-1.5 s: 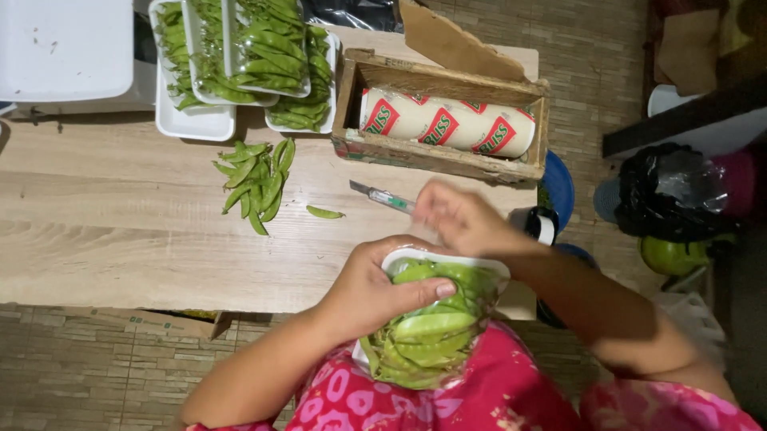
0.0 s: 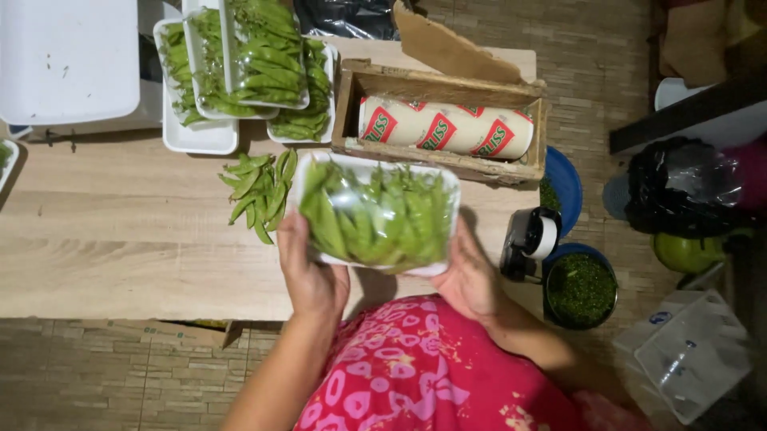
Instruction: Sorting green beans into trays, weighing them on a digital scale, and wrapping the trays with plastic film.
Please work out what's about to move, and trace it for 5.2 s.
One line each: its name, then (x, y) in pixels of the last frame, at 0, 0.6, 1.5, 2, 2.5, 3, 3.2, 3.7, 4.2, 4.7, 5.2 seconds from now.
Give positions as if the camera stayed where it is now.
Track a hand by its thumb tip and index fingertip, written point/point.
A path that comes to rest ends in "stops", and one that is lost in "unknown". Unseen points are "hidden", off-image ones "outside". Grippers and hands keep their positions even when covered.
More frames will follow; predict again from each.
plastic-wrapped white tray of green beans: (375, 214) (464, 298) (476, 320) (477, 323) (475, 320) (485, 329) (473, 314) (480, 336) (489, 344) (474, 332) (449, 316)
left hand: (295, 220)/(301, 206) (438, 301)/(420, 212) (483, 329)/(463, 256) (485, 332)/(464, 262) (487, 325)/(463, 261) (492, 339)/(474, 267) (483, 324)/(460, 259) (487, 321)/(471, 285) (491, 304)/(503, 296) (463, 289)/(451, 286) (426, 265)/(466, 253)
right hand: (459, 231)/(442, 195) (496, 243)/(462, 241) (523, 205)/(519, 204) (535, 216)/(531, 206) (529, 255)/(533, 234) (496, 169)/(496, 173) (506, 225)/(512, 225) (503, 256)/(512, 262) (513, 221)/(520, 218) (444, 260)/(426, 262) (443, 278)/(444, 279)

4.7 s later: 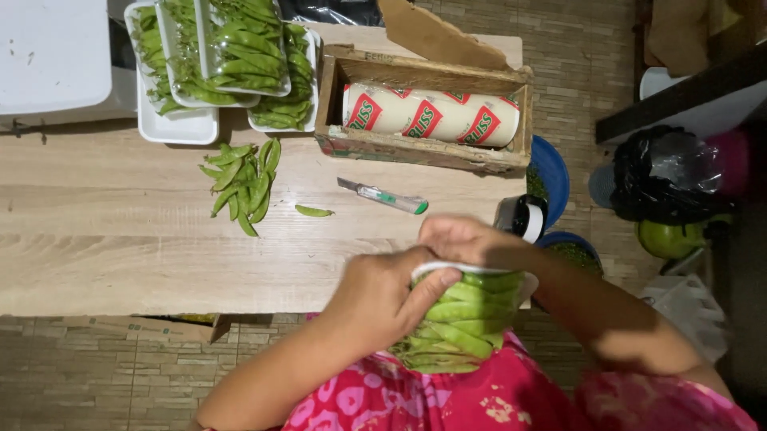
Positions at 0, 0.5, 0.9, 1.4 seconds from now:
plastic-wrapped white tray of green beans: (460, 316) (436, 302) (403, 292) (296, 261)
left hand: (448, 273)/(437, 270) (410, 249)/(451, 237) (337, 266)/(400, 261) (217, 258)/(287, 245)
right hand: (430, 246)/(412, 249) (430, 265)/(432, 266) (452, 317)/(422, 280) (341, 268)/(329, 258)

